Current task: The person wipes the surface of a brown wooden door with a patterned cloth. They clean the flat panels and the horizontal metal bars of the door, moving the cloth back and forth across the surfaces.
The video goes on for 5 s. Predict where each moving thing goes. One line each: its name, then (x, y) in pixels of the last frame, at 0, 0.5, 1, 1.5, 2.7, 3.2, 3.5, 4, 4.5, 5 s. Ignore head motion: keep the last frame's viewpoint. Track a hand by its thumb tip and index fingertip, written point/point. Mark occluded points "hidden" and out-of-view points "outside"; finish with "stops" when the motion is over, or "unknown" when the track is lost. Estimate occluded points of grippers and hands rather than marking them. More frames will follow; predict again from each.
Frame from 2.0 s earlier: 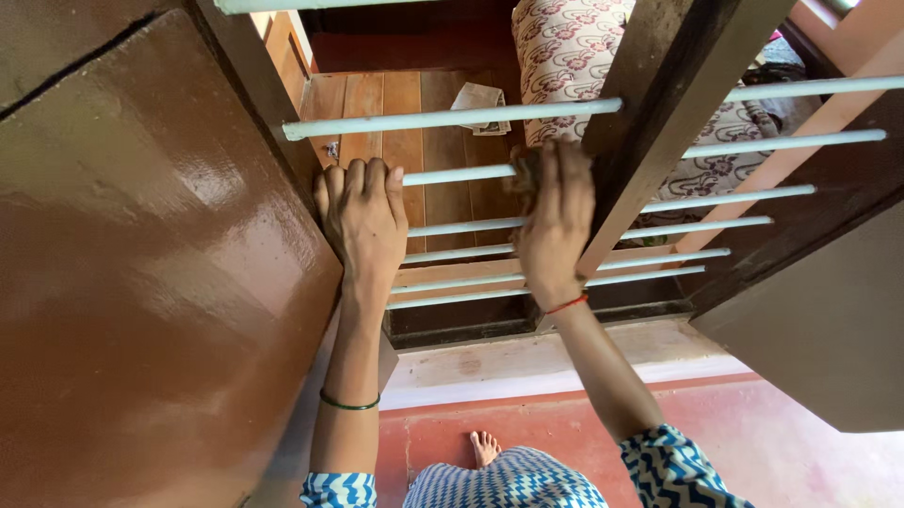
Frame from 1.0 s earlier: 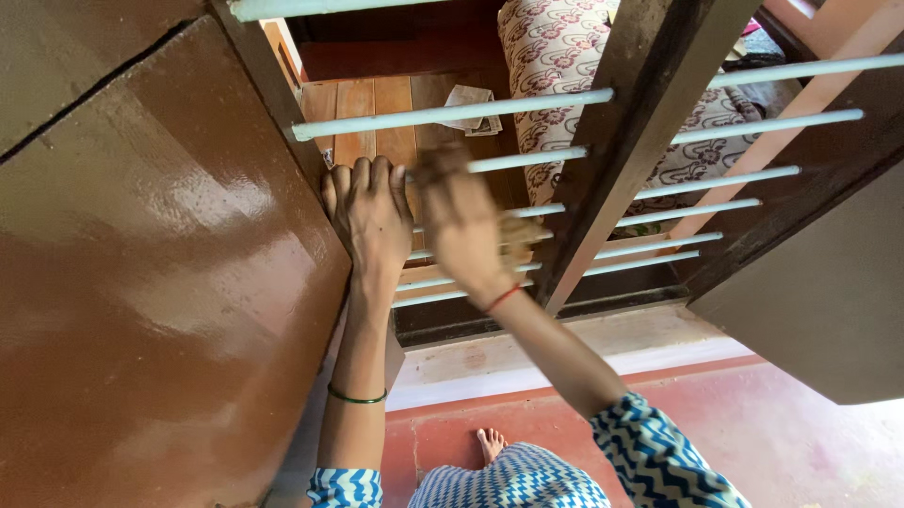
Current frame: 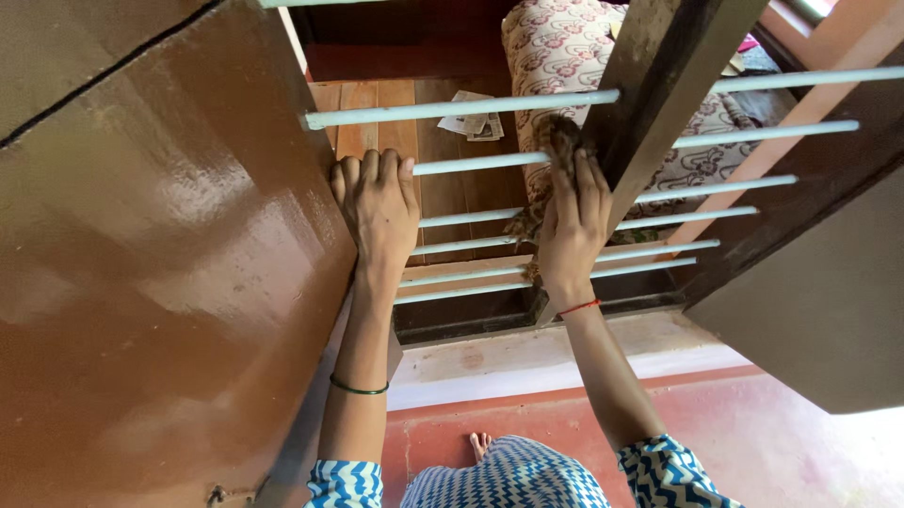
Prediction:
brown patterned cloth: (554, 169) (480, 214) (554, 205) (550, 226) (529, 192) (424, 202) (523, 197) (417, 203) (497, 191) (360, 183)
left hand: (409, 156)/(398, 161) (404, 156)/(394, 165) (402, 154)/(392, 161) (405, 155)/(392, 163) (406, 159)/(395, 170) (398, 166)/(392, 166) (402, 165)/(393, 170) (408, 185)/(392, 177) (387, 164)/(364, 150) (363, 227)/(343, 163)
right hand: (561, 189)/(559, 158) (502, 194)/(488, 156) (555, 204)/(549, 183) (554, 237)/(550, 220) (538, 186)/(547, 166) (425, 215)/(423, 202) (548, 183)/(555, 159) (424, 200)/(421, 175) (510, 191)/(493, 174) (363, 219)/(358, 187)

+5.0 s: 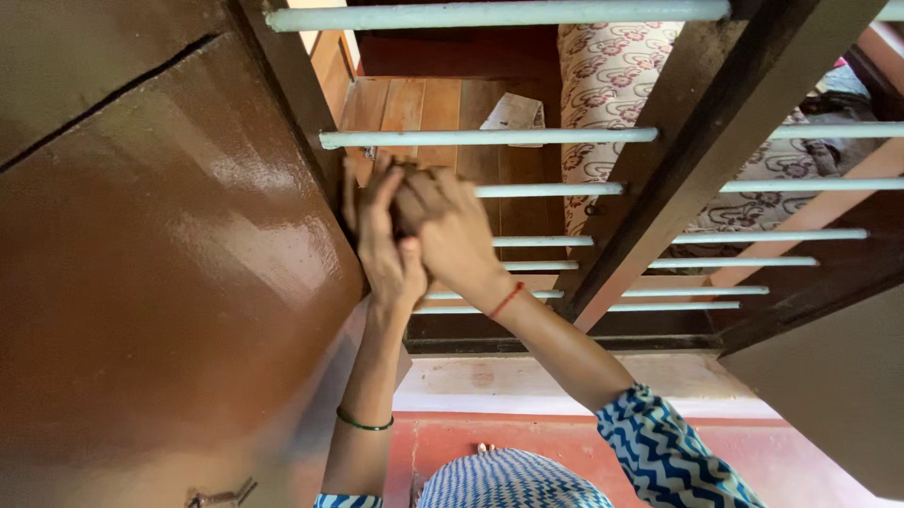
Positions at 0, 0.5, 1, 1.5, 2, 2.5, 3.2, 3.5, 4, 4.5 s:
brown patterned cloth: (407, 190) (525, 191) (364, 186) (369, 211) (366, 210) (551, 201) (546, 201) (538, 194) (416, 200) (508, 192)
left hand: (408, 241)/(393, 169) (422, 249)/(378, 184) (397, 301)/(366, 235) (378, 299)/(366, 246) (398, 274)/(375, 234) (517, 279)/(508, 257) (557, 211)/(539, 148) (552, 191)/(561, 156) (407, 187)/(393, 177) (542, 195)/(527, 169)
right hand: (406, 228)/(405, 194) (542, 198)/(538, 174) (374, 224)/(359, 196) (383, 222)/(372, 200) (377, 210)/(371, 185) (559, 210)/(559, 181) (558, 206)/(586, 158) (556, 206)/(575, 165) (540, 206)/(575, 158) (542, 213)/(575, 161)

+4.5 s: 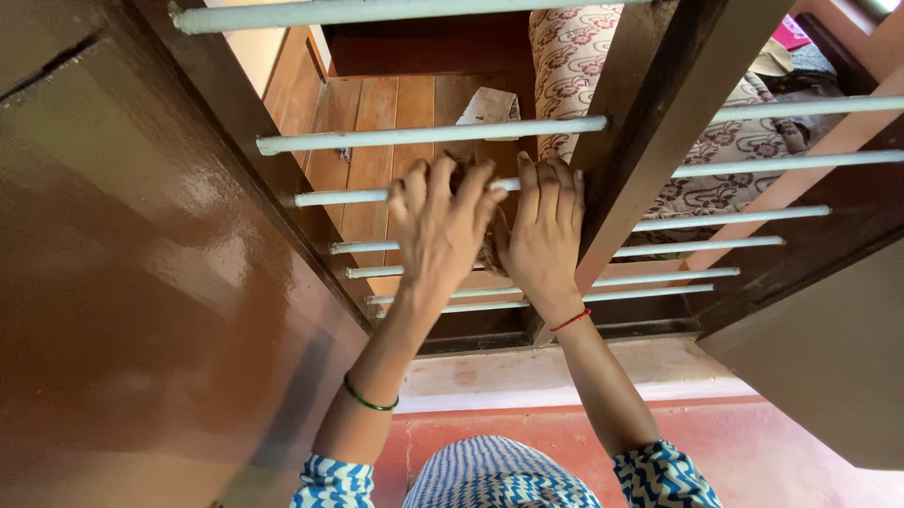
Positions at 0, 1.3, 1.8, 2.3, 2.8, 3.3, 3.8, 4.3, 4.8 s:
brown patterned cloth: (466, 190) (374, 178) (397, 182) (330, 178) (384, 208) (422, 202) (477, 200) (361, 202) (471, 196)
left hand: (501, 192)/(483, 166) (407, 191)/(377, 169) (475, 210)/(452, 162) (353, 236)/(352, 176) (456, 226)/(470, 187) (417, 216)/(420, 174) (476, 218)/(495, 168) (377, 236)/(355, 179) (485, 203)/(482, 172)
right hand: (503, 209)/(529, 155) (495, 207)/(526, 158) (493, 210)/(526, 158) (495, 208)/(528, 157) (491, 211)/(525, 158) (494, 215)/(528, 158) (500, 222)/(526, 161) (486, 220)/(520, 161) (488, 228)/(520, 163)

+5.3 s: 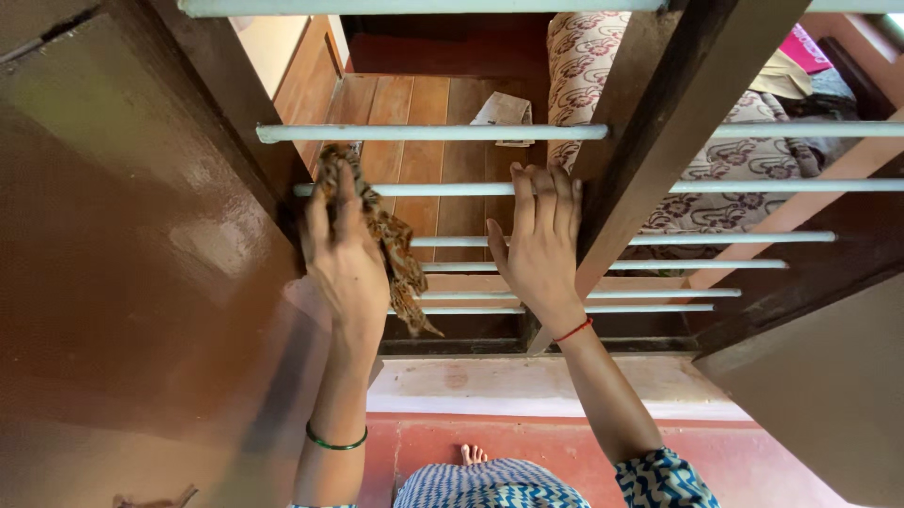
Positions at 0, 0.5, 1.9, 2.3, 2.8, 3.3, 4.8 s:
brown patterned cloth: (374, 226) (472, 193) (534, 227) (544, 248) (487, 287) (462, 288) (394, 274)
left hand: (359, 214)/(346, 166) (484, 246)/(500, 205) (549, 250)/(558, 225) (536, 253)/(559, 226) (492, 261)/(493, 227) (463, 256)/(476, 219) (372, 266)/(361, 262)
right hand: (493, 220)/(522, 165) (496, 221)/(520, 171) (515, 284)/(556, 248) (550, 283)/(573, 288) (549, 290)/(555, 290) (499, 273)/(510, 234) (496, 275)/(513, 236)

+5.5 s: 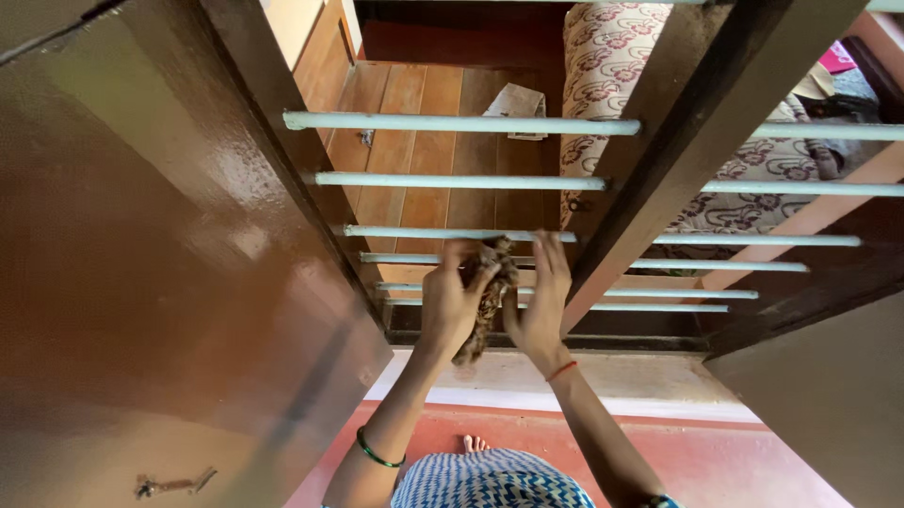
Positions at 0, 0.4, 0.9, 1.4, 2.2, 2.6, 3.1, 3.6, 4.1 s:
brown patterned cloth: (487, 282) (468, 281) (364, 248) (426, 266) (380, 244) (439, 269) (541, 264) (428, 261) (525, 257)
left hand: (493, 270)/(480, 258) (447, 269)/(456, 267) (336, 277)/(333, 237) (334, 263)/(332, 234) stops
right hand: (508, 285)/(534, 241) (470, 282)/(479, 255) (350, 253)/(345, 218) (445, 254)/(440, 226) (352, 260)/(346, 215) (435, 254)/(429, 235) (501, 263)/(521, 228) (378, 268)/(377, 222) (504, 247)/(520, 216)

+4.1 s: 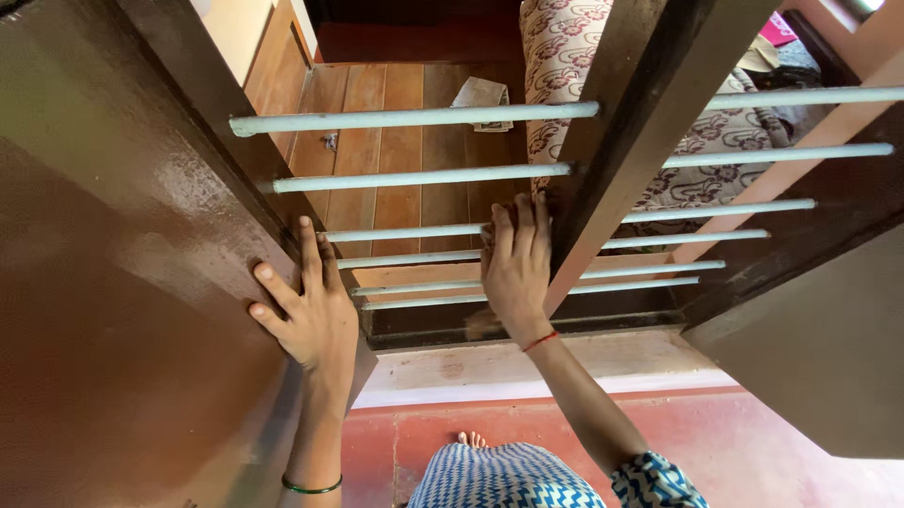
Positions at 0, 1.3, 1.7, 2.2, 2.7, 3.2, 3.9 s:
brown patterned cloth: (508, 240) (519, 234) (371, 242) (429, 249) (483, 264) (367, 281) (433, 266)
left hand: (318, 258)/(308, 233) (315, 261)/(303, 238) (319, 260)/(304, 238) (314, 264)/(302, 232) (314, 268)/(302, 240) (333, 273)/(337, 258) (327, 277)/(323, 239)
right hand: (488, 232)/(501, 200) (495, 272)/(512, 237) (352, 296)/(343, 257) (427, 260)/(420, 237) (453, 264)/(426, 228) (340, 257)/(322, 220) (434, 254)/(436, 227)

